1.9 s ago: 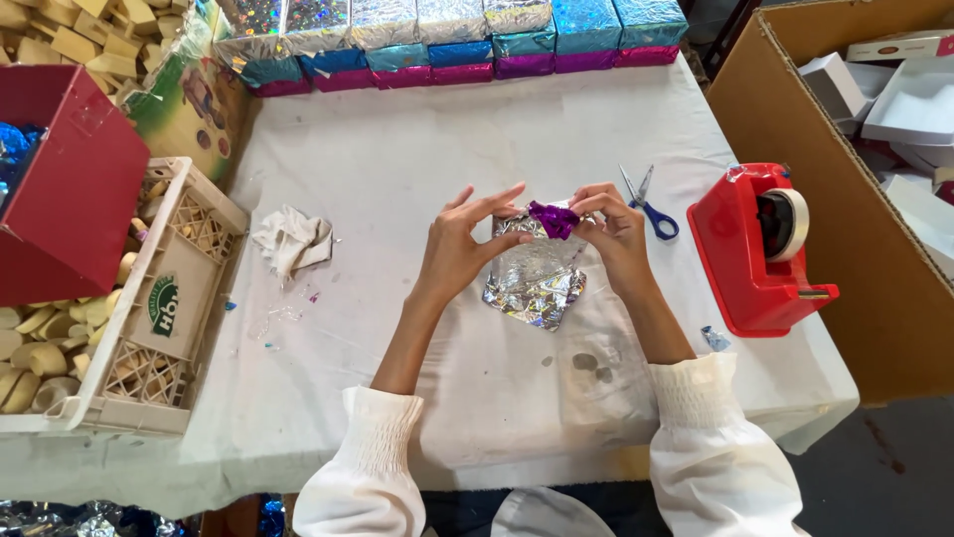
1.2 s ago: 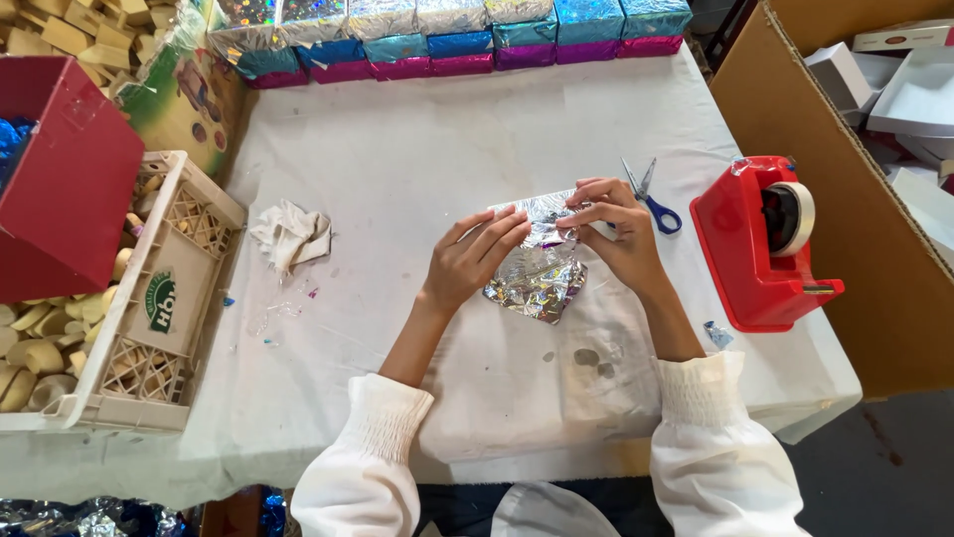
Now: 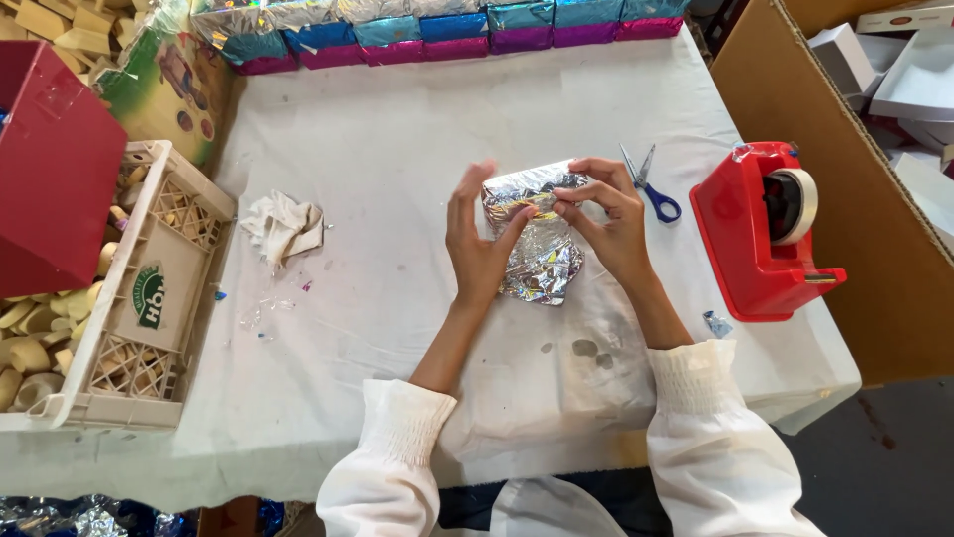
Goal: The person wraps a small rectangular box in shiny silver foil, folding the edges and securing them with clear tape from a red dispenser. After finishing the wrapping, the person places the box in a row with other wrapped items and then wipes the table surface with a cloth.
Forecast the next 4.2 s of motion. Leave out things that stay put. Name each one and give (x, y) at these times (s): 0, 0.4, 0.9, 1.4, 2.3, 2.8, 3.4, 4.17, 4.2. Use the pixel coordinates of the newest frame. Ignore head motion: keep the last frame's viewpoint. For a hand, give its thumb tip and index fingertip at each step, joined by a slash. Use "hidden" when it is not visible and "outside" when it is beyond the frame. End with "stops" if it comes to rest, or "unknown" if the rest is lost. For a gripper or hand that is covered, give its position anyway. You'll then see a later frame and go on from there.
strip of clear tape: hidden hidden hidden hidden hidden (838, 223) (830, 293) (824, 332) (818, 333)
right hand: (556, 207)/(558, 191) (556, 207)/(574, 167) (555, 208)/(574, 155) (697, 244)/(704, 236) (840, 245)/(827, 251) (858, 252)/(858, 236) (839, 297)/(887, 277) (826, 329)/(877, 336) (825, 331)/(875, 339)

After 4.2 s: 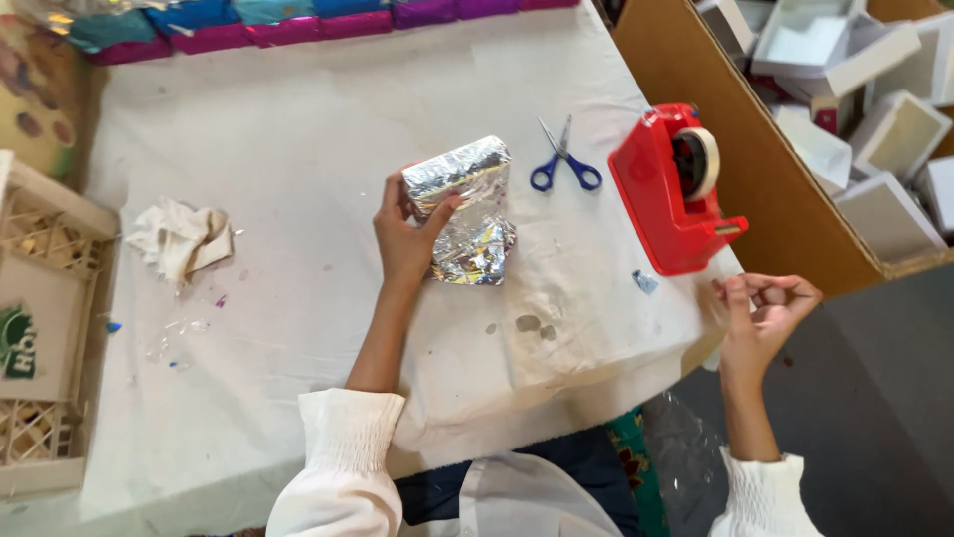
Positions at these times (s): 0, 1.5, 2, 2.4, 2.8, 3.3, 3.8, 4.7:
small box wrapped in silver foil: (464, 203) (462, 205) (461, 207) (433, 194) (406, 185) (435, 162) (477, 149) (475, 203)
strip of clear tape: (726, 283) (468, 203) hidden hidden hidden hidden hidden hidden
left hand: (460, 199)/(427, 170) (463, 203)/(427, 169) (461, 204)/(429, 172) (420, 188)/(389, 168) (360, 178)/(340, 177) (372, 191)/(390, 175) (461, 229)/(428, 182) (469, 216)/(440, 192)
right hand: (731, 281)/(771, 283) (474, 200)/(500, 205) (475, 203)/(509, 224) (471, 228)/(501, 238) (429, 300)/(441, 294) (449, 258)/(454, 214) (500, 200)/(520, 172) (510, 196)/(524, 161)

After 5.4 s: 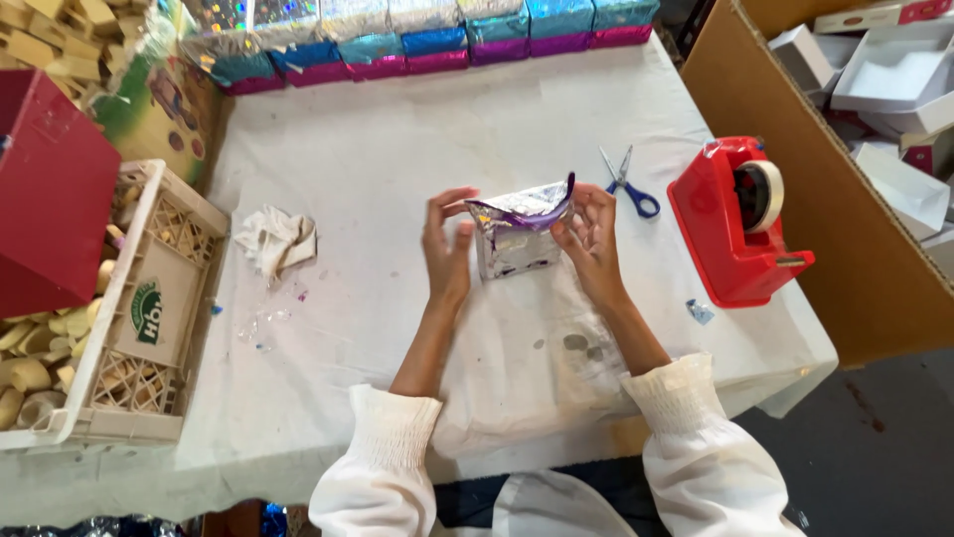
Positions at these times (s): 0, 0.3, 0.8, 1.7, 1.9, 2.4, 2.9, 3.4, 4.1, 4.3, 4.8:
small box wrapped in silver foil: (520, 233) (522, 234) (526, 235) (506, 230) (507, 205) (499, 203) (505, 205) stops
left hand: (487, 222)/(477, 195) (526, 193)/(518, 179) (517, 187)/(516, 188) (451, 216)/(457, 211) (459, 196)/(455, 183) (448, 175)/(464, 172) (508, 203)/(497, 190) (493, 193)/(456, 160) (489, 191)/(486, 182) (484, 190)/(481, 177) (479, 194)/(482, 183)
right hand: (555, 225)/(579, 185) (553, 223)/(584, 186) (549, 226)/(579, 198) (542, 226)/(545, 200) (543, 200)/(548, 175) (535, 193)/(534, 162) (537, 188)/(536, 175) (542, 185)/(539, 181) (537, 188)/(540, 181) (540, 187)/(536, 176) (542, 181)/(578, 129)

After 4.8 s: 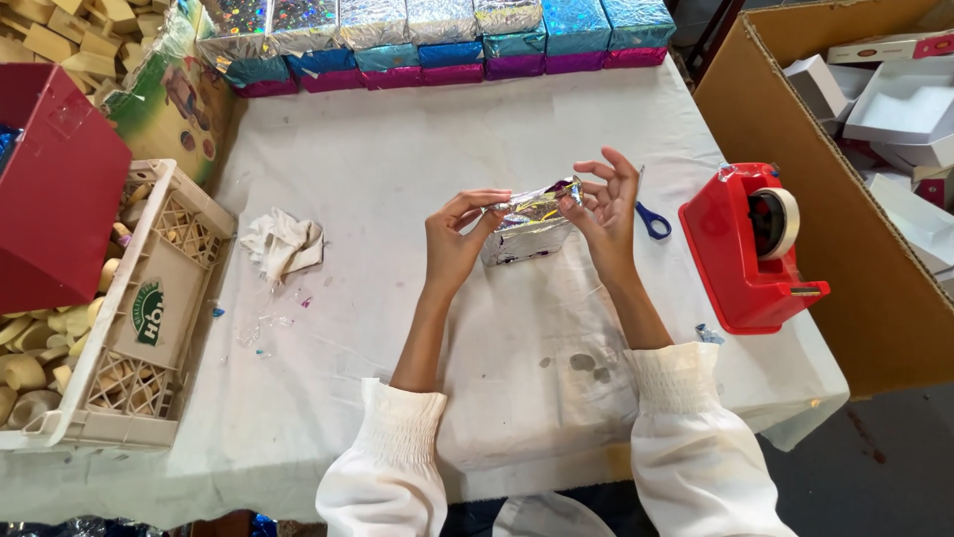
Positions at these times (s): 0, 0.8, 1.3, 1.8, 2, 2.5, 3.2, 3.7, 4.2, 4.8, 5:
small box wrapped in silver foil: (528, 225) (536, 217) (525, 218) (528, 217) (529, 218) (529, 218) (528, 214) (528, 215) (526, 210) (533, 212) (538, 209)
left hand: (500, 209)/(505, 198) (528, 233)/(519, 204) (512, 217)/(508, 205) (509, 220)/(510, 211) (518, 221)/(509, 214) (513, 214)/(511, 196) (511, 216)/(511, 203) (504, 218)/(516, 205) (498, 215)/(508, 205) (507, 215)/(515, 208) (508, 214)/(517, 205)
right hand: (564, 200)/(602, 150) (571, 202)/(572, 192) (559, 213)/(558, 194) (559, 206)/(560, 195) (558, 205)/(559, 193) (558, 203)/(559, 191) (556, 204)/(557, 189) (557, 205)/(556, 188) (602, 215)/(611, 192) (828, 275)/(815, 276) (804, 271)/(796, 276)

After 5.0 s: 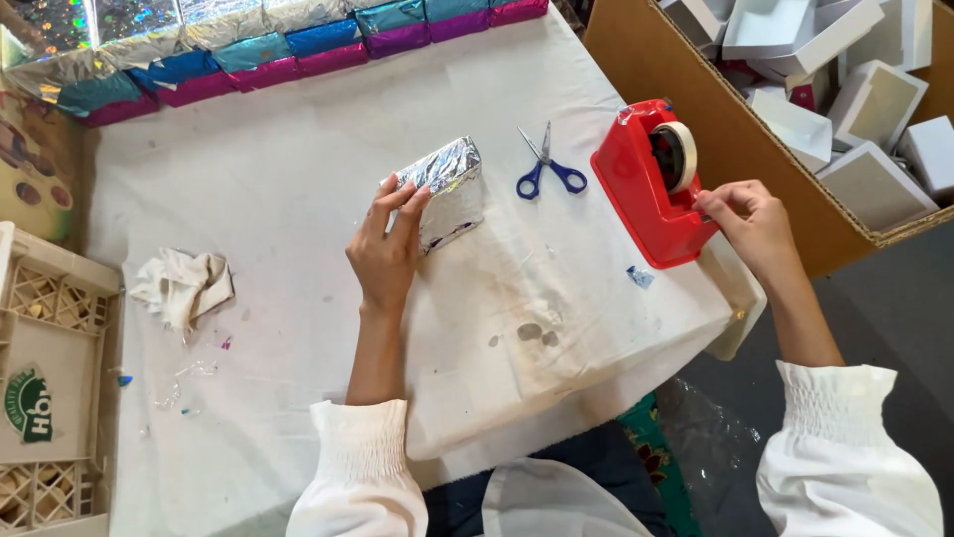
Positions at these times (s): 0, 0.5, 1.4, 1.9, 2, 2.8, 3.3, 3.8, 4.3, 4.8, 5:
strip of clear tape: hidden hidden (714, 195) (723, 219) (720, 229) (708, 233) (707, 244) (661, 265) (448, 190) (443, 192) hidden
right hand: (708, 196)/(702, 202) (715, 199)/(709, 198) (736, 207)/(733, 189) (737, 222)/(751, 206) (732, 231)/(752, 219) (717, 241)/(743, 244) (710, 244)/(737, 252) (667, 268)/(689, 265) (454, 186)/(477, 182) stops

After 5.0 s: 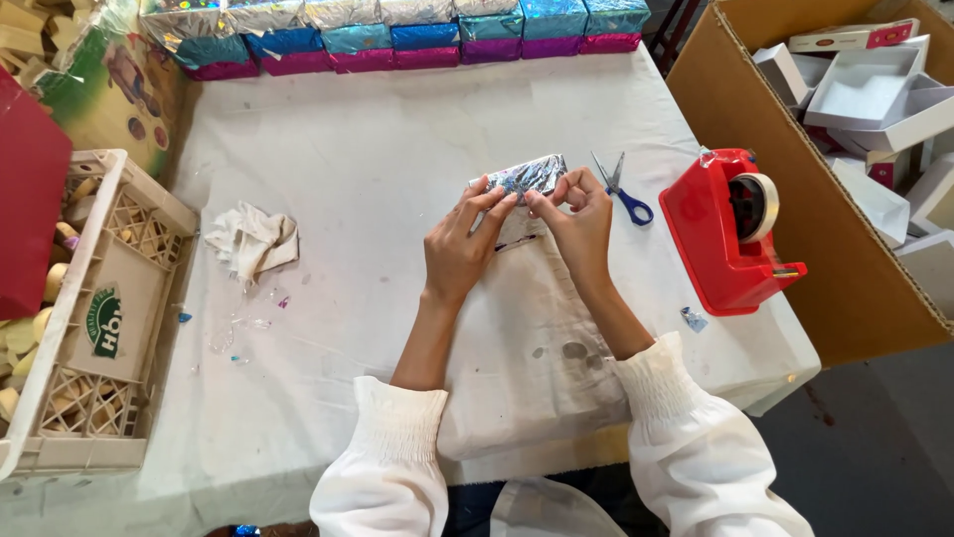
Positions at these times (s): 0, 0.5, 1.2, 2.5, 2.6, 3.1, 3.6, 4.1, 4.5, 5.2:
small box wrapped in silver foil: (520, 198) (521, 194) (521, 196) (518, 201) (518, 202) (521, 207) (518, 206) (517, 194) (482, 202) (516, 188)
left hand: (499, 208)/(511, 194) (498, 206)/(510, 194) (499, 206)/(506, 197) (524, 225)/(505, 214) (528, 225)/(499, 214) (531, 222)/(518, 195) (554, 240)/(530, 200) (490, 196)/(448, 183) (462, 191)/(447, 172) (475, 194)/(458, 182)
right hand: (530, 190)/(560, 198) (530, 192)/(557, 203) (525, 198)/(552, 220) (570, 185)/(550, 193) (564, 187)/(549, 194) (563, 188)/(550, 200) (566, 198)/(557, 191) (591, 195)/(574, 175) (533, 214)/(532, 194) (553, 203)/(546, 202)

